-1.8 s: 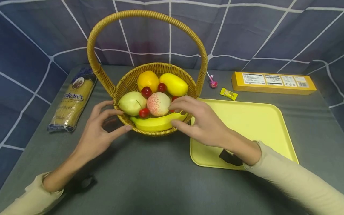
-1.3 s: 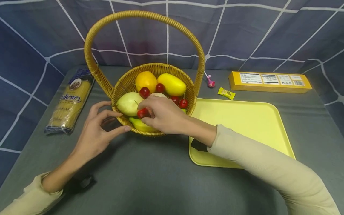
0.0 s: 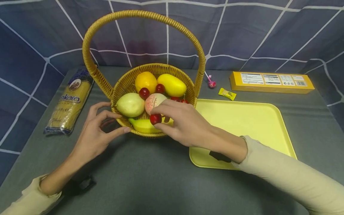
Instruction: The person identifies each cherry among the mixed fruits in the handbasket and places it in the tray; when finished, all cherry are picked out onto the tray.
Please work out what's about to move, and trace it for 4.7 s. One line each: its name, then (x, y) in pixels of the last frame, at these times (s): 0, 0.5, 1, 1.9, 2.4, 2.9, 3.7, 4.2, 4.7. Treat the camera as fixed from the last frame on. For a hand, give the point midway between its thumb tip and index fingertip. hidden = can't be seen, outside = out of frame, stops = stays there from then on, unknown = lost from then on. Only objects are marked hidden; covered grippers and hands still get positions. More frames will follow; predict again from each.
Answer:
red cherry: (155, 119) (197, 125) (214, 119) (209, 124) stops
right hand: (151, 122) (196, 130) (213, 123) (212, 122) (185, 107) (176, 107) (174, 105) (172, 108) (176, 109)

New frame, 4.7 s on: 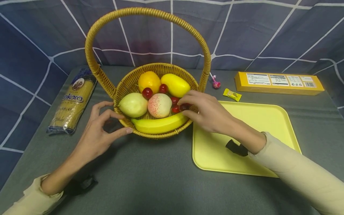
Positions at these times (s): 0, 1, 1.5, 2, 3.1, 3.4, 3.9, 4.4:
red cherry: (184, 107) (227, 113) (231, 122) (232, 125) hidden hidden hidden hidden
right hand: (179, 110) (223, 118) (229, 126) (229, 126) (175, 103) (169, 102) (172, 100) (172, 103)

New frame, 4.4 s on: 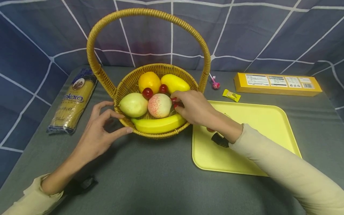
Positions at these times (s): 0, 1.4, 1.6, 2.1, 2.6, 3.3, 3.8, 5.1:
red cherry: (177, 105) (205, 111) (218, 115) (250, 117) (257, 127) (253, 134) stops
right hand: (172, 104) (201, 114) (214, 117) (248, 116) (254, 128) (253, 123) (215, 120) (171, 102)

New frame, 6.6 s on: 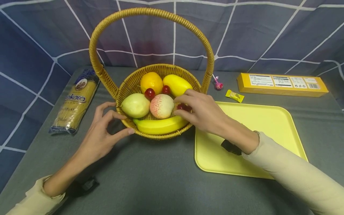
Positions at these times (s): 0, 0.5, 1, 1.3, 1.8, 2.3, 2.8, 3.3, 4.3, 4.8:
red cherry: (184, 108) (193, 109) (226, 111) (230, 122) (223, 142) (220, 144) stops
right hand: (173, 110) (188, 113) (222, 115) (227, 129) (219, 147) (216, 150) (215, 137) (183, 107) (159, 88) (161, 91)

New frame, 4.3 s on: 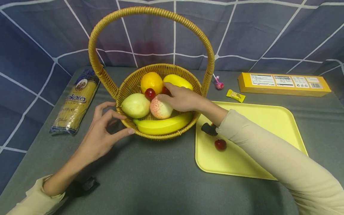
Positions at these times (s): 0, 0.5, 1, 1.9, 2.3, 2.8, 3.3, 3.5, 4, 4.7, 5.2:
red cherry: (166, 91) (168, 89) (176, 96) (195, 113) (224, 128) (239, 144) (238, 146) stops
right hand: (159, 88) (161, 91) (166, 98) (190, 117) (220, 133) (234, 148) (236, 151) (236, 149) (221, 135) (154, 105) (145, 96)

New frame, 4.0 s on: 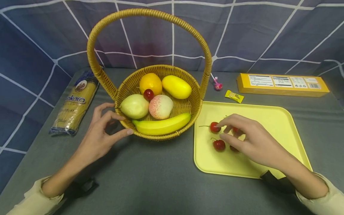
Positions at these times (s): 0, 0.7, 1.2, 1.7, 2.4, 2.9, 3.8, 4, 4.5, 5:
red cherry: (148, 94) (148, 94) (149, 94) (149, 98) (153, 99) (172, 114) (233, 138) (244, 142) (257, 148) (254, 148)
right hand: (219, 135) (152, 105) (143, 96) (144, 99) (149, 100) (164, 120) (229, 144) (240, 147) (254, 151) (254, 150)

